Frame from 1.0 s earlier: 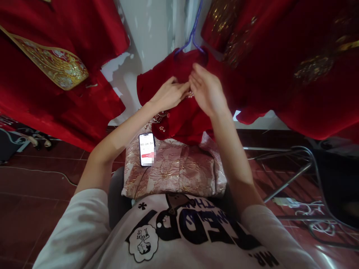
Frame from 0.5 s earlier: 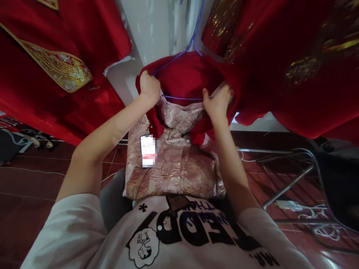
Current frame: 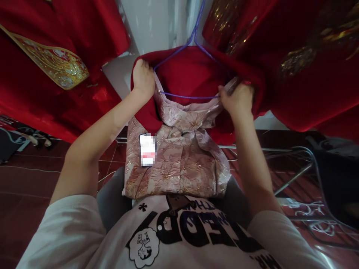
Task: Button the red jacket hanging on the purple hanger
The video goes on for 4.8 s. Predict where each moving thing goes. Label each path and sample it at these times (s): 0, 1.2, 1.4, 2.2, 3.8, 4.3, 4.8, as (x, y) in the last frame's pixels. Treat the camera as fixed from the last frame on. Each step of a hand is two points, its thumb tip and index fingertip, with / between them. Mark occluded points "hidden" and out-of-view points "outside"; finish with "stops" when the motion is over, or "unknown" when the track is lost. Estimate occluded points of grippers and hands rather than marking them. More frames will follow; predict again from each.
red jacket: (188, 76) (146, 124) stops
left hand: (173, 82)/(167, 77) (145, 86)/(143, 89) (144, 100)/(144, 103) (177, 107)/(180, 111) (134, 89)/(134, 92) (136, 77)/(136, 82) (153, 98)/(141, 83)

